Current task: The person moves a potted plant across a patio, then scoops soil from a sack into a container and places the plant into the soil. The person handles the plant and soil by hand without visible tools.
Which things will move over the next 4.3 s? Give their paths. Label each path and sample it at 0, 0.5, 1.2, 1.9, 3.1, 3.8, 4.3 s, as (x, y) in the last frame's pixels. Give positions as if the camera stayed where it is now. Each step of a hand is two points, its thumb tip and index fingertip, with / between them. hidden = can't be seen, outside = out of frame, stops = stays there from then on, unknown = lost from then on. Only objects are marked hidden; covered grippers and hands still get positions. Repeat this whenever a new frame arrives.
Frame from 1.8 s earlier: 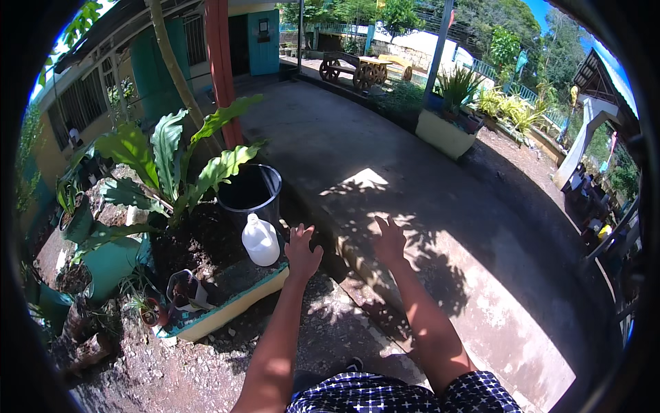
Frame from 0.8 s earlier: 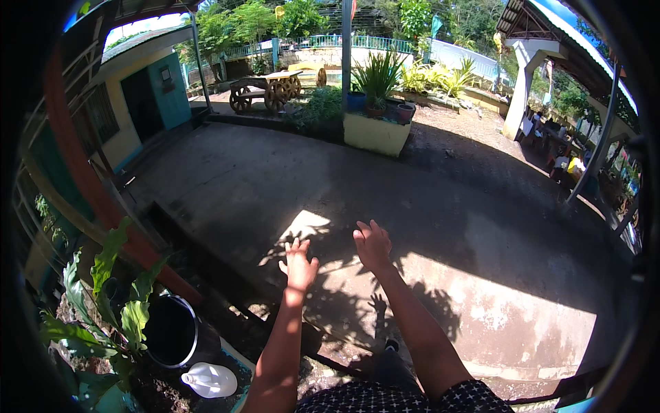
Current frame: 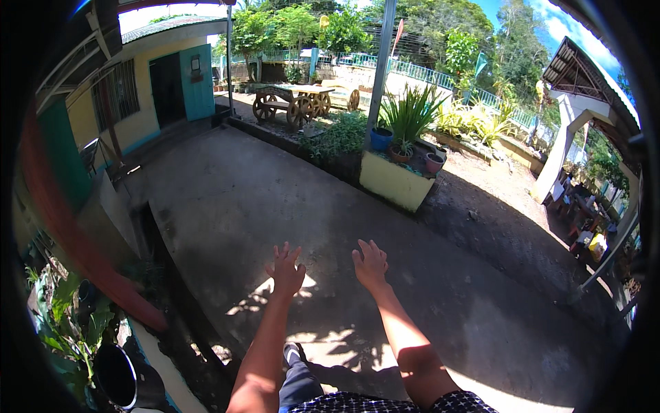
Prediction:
left hand: (302, 268)/(299, 250) (309, 187)/(311, 176) (290, 138)/(290, 131) (298, 110)/(294, 105) (304, 105)/(305, 101) (301, 126)/(302, 122) (301, 127)/(302, 124)
right hand: (355, 253)/(362, 240) (363, 184)/(372, 178) (315, 127)/(318, 123) (317, 106)/(320, 106) (316, 107)/(319, 108) (314, 135)/(318, 138) (314, 138)/(313, 139)

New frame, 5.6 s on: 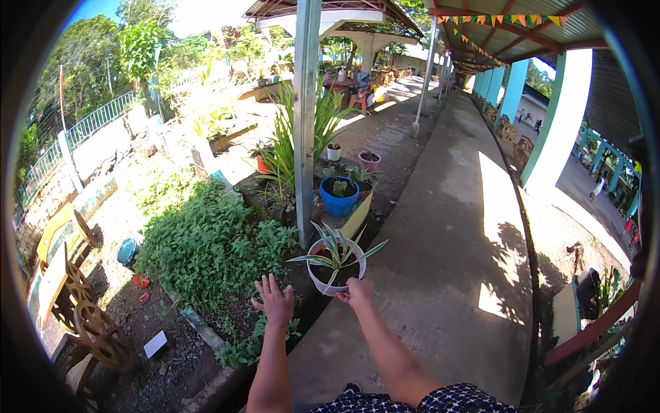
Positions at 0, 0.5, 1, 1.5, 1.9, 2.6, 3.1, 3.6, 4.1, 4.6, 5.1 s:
spider plant in a pale pinkish-white pot: (336, 263) (465, 260) (517, 252) (542, 236) (553, 231) (579, 244) (584, 251) (590, 256) (591, 241) (593, 231) (598, 244)
left hand: (290, 289)/(270, 276) (413, 258)/(408, 239) (492, 230)/(488, 221) (523, 216)/(516, 214) (542, 210)/(538, 208) (569, 228)/(569, 226) (580, 237)/(581, 236) (582, 239)/(583, 236) (581, 228)/(582, 225) (583, 222)/(586, 219) (592, 234)/(594, 233)
right hand: (347, 281)/(347, 281) (463, 279)/(464, 279) (511, 268)/(511, 271) (539, 248)/(539, 251) (550, 241)/(550, 244) (576, 252)/(576, 254) (579, 257)/(580, 259) (587, 262)/(586, 264) (588, 247)/(588, 247) (590, 236)/(590, 237) (597, 248)/(596, 250)

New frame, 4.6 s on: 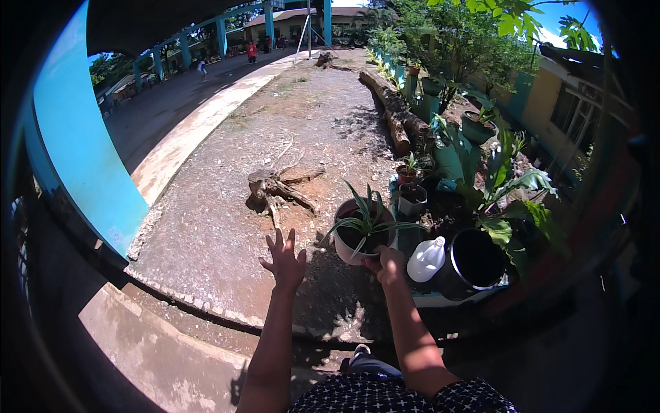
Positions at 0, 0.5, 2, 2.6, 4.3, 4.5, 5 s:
spider plant in a pale pinkish-white pot: (363, 230) (361, 183) (403, 230) (416, 244) (406, 220) (406, 220) hidden
left hand: (304, 254)/(291, 233) (320, 197)/(316, 182) (360, 194)/(370, 183) (370, 203)/(379, 193) (410, 250)/(427, 241) (416, 282)/(434, 276) (414, 397)/(413, 398)
right hand: (375, 247)/(373, 248) (370, 196)/(370, 199) (398, 240)/(398, 243) (404, 253)/(404, 255) (414, 297)/(427, 310) (407, 332)/(417, 347) outside

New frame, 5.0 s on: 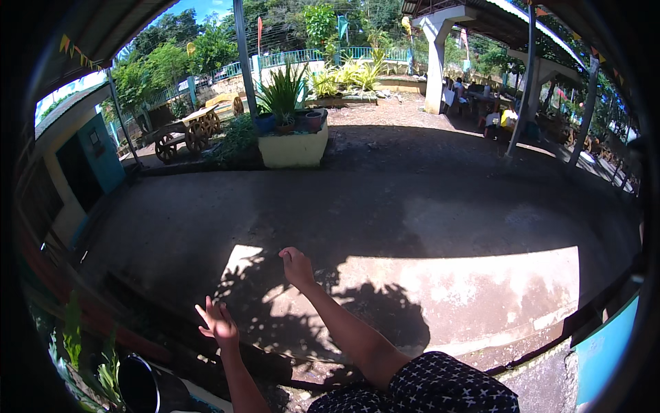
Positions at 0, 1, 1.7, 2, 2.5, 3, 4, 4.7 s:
left hand: (221, 307)/(223, 307) (300, 148)/(295, 141) (291, 123)/(287, 117) (290, 118)/(287, 111) (277, 113)/(274, 107) (237, 116)/(231, 113) (196, 125)/(192, 123) (179, 126)/(177, 124)
right hand: (285, 252)/(282, 253) (347, 139)/(352, 139) (307, 115)/(313, 107) (305, 110)/(311, 104) (292, 104)/(298, 100) (246, 107)/(248, 104) (212, 114)/(215, 112) (191, 118)/(194, 115)

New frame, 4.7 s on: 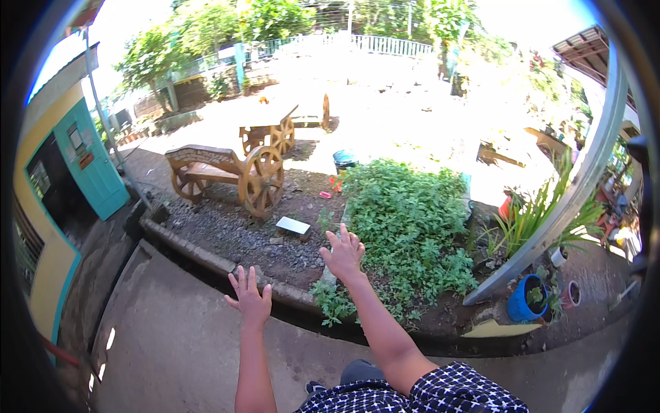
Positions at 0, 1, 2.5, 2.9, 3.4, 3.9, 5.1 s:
left hand: (269, 290)/(252, 270) (263, 185)/(260, 165) (369, 266)/(382, 235) (451, 320)/(470, 292) (536, 328)/(553, 308) (583, 351)/(595, 335) unknown
right hand: (323, 252)/(329, 233) (282, 152)/(291, 141) (397, 284)/(414, 266) (477, 340)/(495, 325) (549, 349)/(563, 340) (588, 372)/(597, 368) unknown

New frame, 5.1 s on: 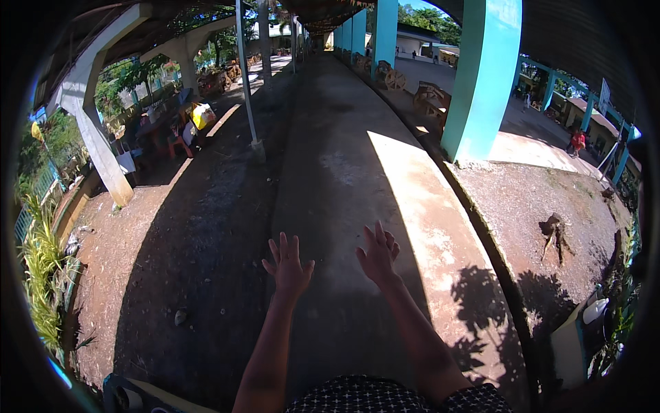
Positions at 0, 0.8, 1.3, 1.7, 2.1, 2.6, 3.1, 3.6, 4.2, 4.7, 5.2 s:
left hand: (311, 263)/(293, 238) (326, 140)/(318, 130) (302, 112)/(294, 107) (314, 96)/(311, 90) (304, 85)/(300, 82) (291, 79)/(287, 76) unknown
right hand: (358, 253)/(366, 229) (353, 138)/(358, 129) (327, 109)/(331, 102) (330, 95)/(335, 90) (316, 83)/(319, 79) (303, 77)/(306, 74) (291, 74)/(292, 71) (284, 75)/(285, 72) (270, 76)/(271, 74) (256, 77)/(257, 75) (243, 78)/(243, 76)

